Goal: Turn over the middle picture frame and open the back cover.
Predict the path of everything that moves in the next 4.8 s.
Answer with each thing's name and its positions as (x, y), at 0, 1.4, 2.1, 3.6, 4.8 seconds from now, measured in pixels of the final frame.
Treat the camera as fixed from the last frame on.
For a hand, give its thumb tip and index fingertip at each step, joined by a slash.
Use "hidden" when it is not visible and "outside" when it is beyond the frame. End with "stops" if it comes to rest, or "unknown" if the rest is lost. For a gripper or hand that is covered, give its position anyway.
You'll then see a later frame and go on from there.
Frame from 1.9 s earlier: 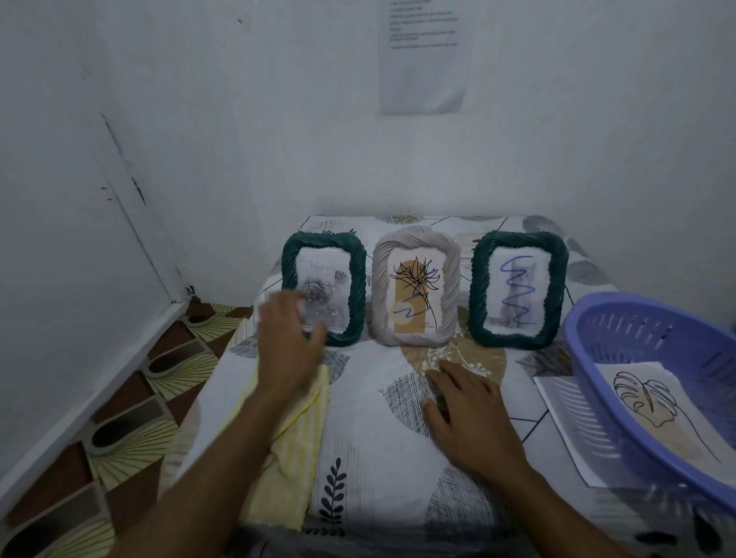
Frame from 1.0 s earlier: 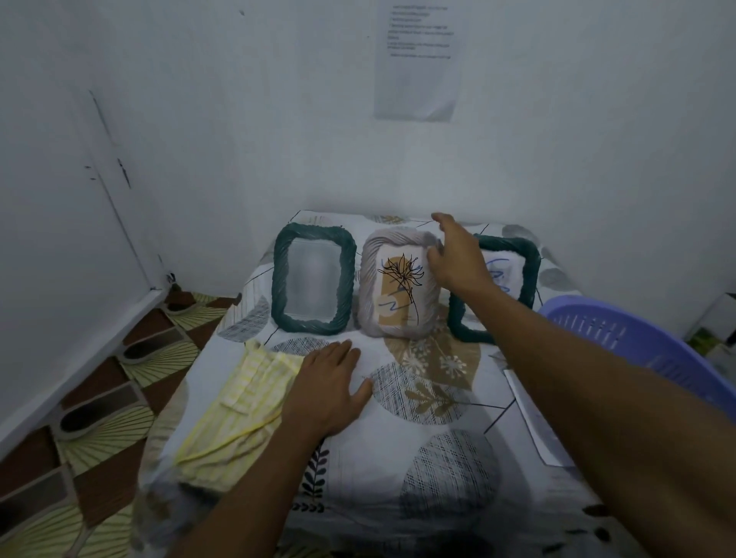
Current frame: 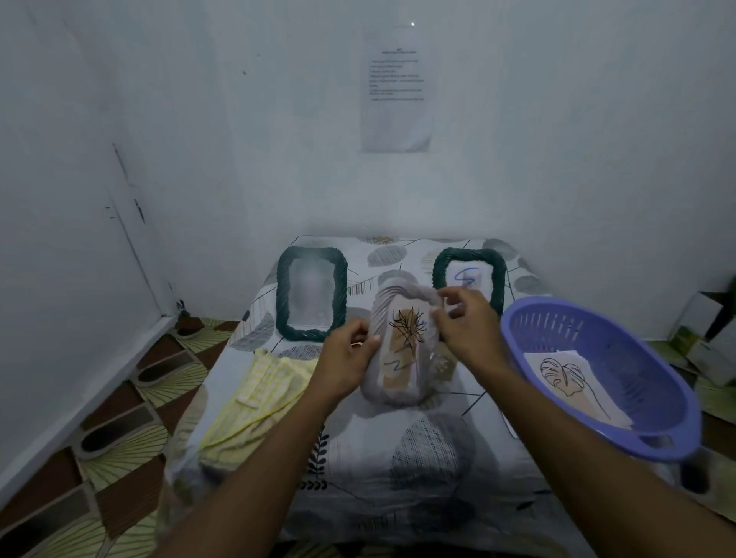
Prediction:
gray twisted-border picture frame: (404, 343) (403, 394) (413, 389) (408, 338) (438, 390)
brown cardboard back cover: hidden (411, 400) (421, 393) (414, 343) (446, 393)
left hand: (377, 335)/(379, 341) (373, 326)/(379, 327) (364, 336)/(367, 314) (382, 376)/(363, 321) (390, 389)/(390, 394)
right hand: (433, 305)/(437, 291) (437, 332)/(443, 332) (458, 334)/(454, 326) (439, 380)/(454, 327) (493, 413)/(487, 417)

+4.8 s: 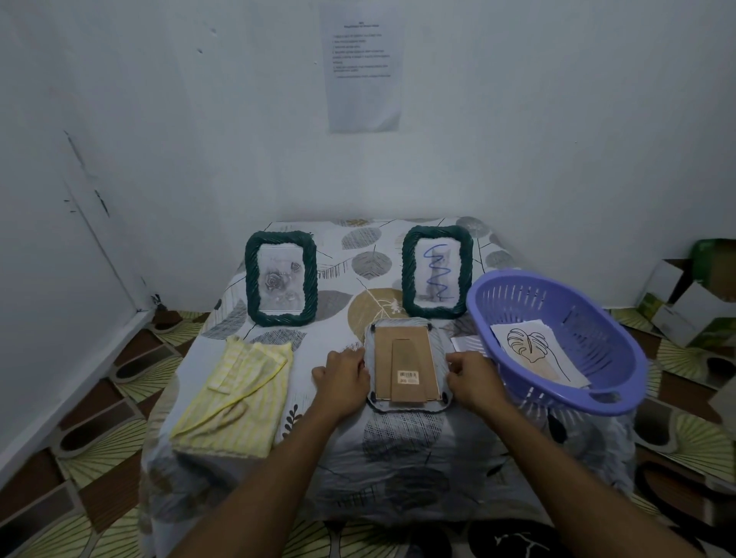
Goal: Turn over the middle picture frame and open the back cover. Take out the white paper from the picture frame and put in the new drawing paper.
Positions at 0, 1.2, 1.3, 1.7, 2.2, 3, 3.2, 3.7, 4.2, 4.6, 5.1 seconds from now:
brown cardboard back cover: (406, 365) (410, 364) (405, 360) (327, 364) (320, 372) (314, 368) stops
white paper with flower drawing: hidden hidden (405, 366) (405, 366) (405, 366) (405, 366) (405, 366) (388, 366) (381, 358) (381, 342) (462, 354)
left hand: (361, 367)/(361, 372) (385, 348)/(390, 329) (377, 348)/(381, 329) (301, 353)/(306, 334) (300, 361)/(303, 358) (312, 364)/(305, 351) (328, 363)/(322, 347) (376, 367)/(360, 356) (359, 355)/(358, 353) (359, 353)/(359, 344) (441, 360)/(436, 335)
right hand: (460, 383)/(454, 387) (452, 355)/(444, 343) (451, 356)/(443, 343) (438, 359)/(435, 338) (429, 362)/(423, 351) (418, 359)/(407, 351) (416, 360)/(405, 351) (418, 362)/(419, 342) (420, 364)/(418, 348) (426, 334)/(418, 324) (493, 325)/(496, 323)

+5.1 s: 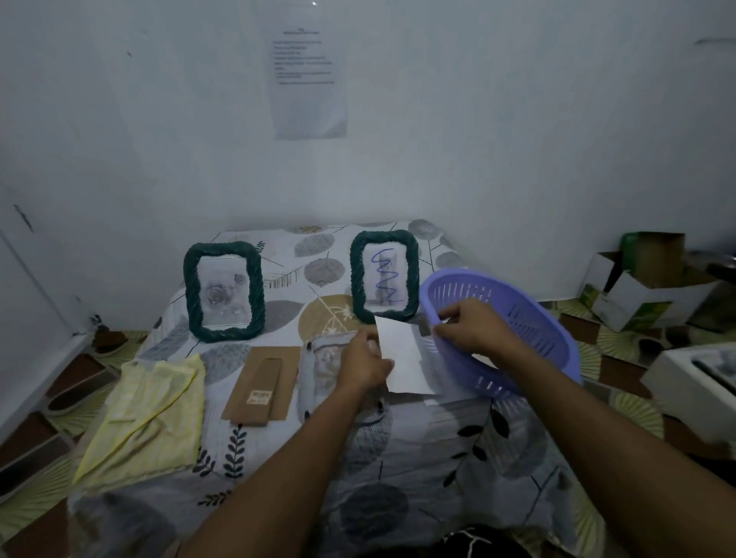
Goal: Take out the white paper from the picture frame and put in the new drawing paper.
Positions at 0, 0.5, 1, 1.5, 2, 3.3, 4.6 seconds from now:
white paper with flower drawing: (408, 357) (440, 367) (435, 373) stops
paper with monstera leaf drawing: (484, 359) (484, 359) (484, 359) (461, 343) (475, 335) (340, 375) (342, 376)
left hand: (389, 365)/(383, 340) (432, 366)/(413, 347) (419, 314)/(414, 306) (434, 328)/(415, 306) (417, 315)/(410, 302) (319, 372)/(320, 355) (263, 375)/(245, 377)
right hand: (435, 326)/(439, 324) (435, 324)/(435, 316) (457, 320)/(456, 325) (460, 350)/(469, 345) (466, 310)/(467, 321) (356, 377)/(359, 363) (359, 377)/(360, 363)

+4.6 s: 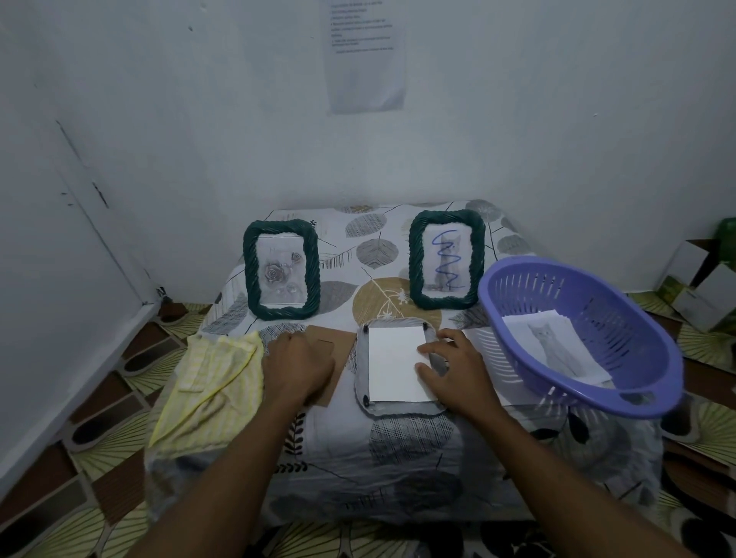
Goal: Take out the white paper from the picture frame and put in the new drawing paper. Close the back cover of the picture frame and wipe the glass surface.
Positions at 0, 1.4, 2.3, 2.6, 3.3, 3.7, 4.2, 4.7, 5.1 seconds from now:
brown cardboard back cover: (324, 361) (401, 367) (402, 367) (402, 367) (403, 368) (393, 356) stops
left hand: (320, 356)/(302, 357) (375, 357)/(373, 337) (380, 362)/(374, 338) (381, 359)/(375, 343) (381, 360)/(375, 341) (370, 349)/(366, 337) (378, 402)/(360, 383) (374, 399)/(360, 377) (375, 399)/(361, 376)
right hand: (418, 366)/(419, 351) (421, 357)/(426, 347) (419, 359)/(421, 344) (418, 358)/(420, 349) (421, 347)/(426, 327) (414, 334)/(416, 321) (429, 392)/(434, 378) (425, 391)/(424, 378) (425, 392)/(424, 376)

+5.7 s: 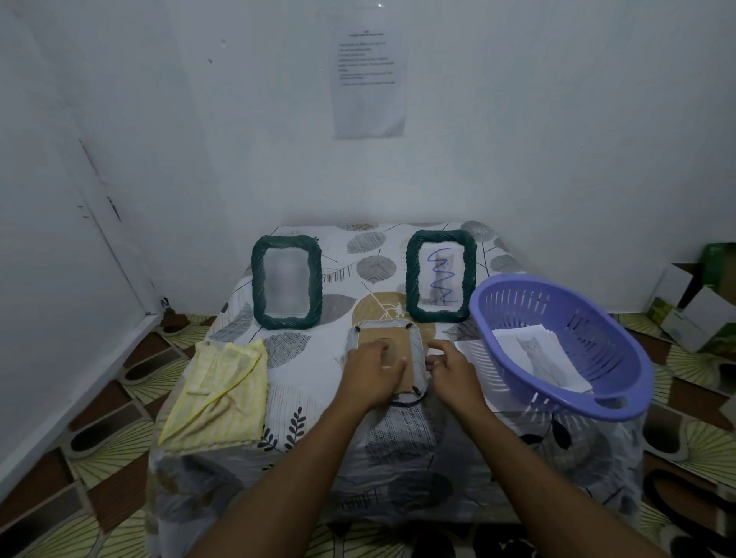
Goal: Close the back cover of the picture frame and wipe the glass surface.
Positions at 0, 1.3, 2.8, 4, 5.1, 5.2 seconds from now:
gray twisted-border picture frame: (388, 361) (352, 364) (381, 359) (377, 360) (392, 341) (392, 342)
paper with monstera leaf drawing: hidden (351, 362) (381, 347) (383, 357) (393, 338) (393, 338)
yellow striped cloth: (219, 394) (219, 394) (310, 385) (299, 380) (301, 386) (302, 386)
left hand: (405, 354)/(387, 340) (231, 362)/(233, 373) (388, 408)/(398, 379) (369, 367)/(364, 338) (373, 390)/(388, 362) (372, 385)/(387, 354)
right hand: (440, 361)/(426, 344) (382, 347)/(373, 339) (414, 338)/(400, 333) (409, 342)/(395, 334) (427, 324)/(413, 320) (429, 324)/(414, 319)

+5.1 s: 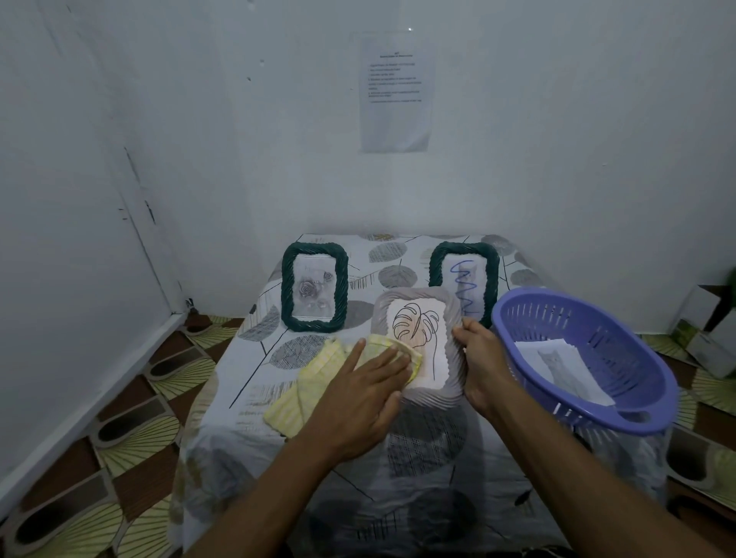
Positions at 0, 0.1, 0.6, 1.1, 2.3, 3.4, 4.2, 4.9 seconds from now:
gray twisted-border picture frame: (417, 346) (417, 347) (426, 348) (412, 357) (398, 356) (399, 327) (394, 291) (392, 289)
paper with monstera leaf drawing: (417, 344) (417, 344) (426, 345) (414, 354) (398, 354) (399, 326) (394, 292) (391, 290)
yellow striped cloth: (333, 383) (335, 383) (332, 383) (334, 382) (269, 387) (260, 379) stops
left hand: (400, 391)/(415, 366) (400, 386)/(413, 358) (396, 382)/(404, 353) (392, 360)/(393, 331) (307, 372)/(302, 350) (368, 311)/(379, 310) (368, 276)/(379, 284) (365, 275)/(375, 281)
right hand: (452, 332)/(438, 327) (454, 332)/(439, 327) (462, 332)/(448, 326) (445, 339)/(432, 335) (432, 343)/(421, 336) (437, 318)/(423, 308) (444, 341)/(433, 328) (441, 342)/(429, 332)

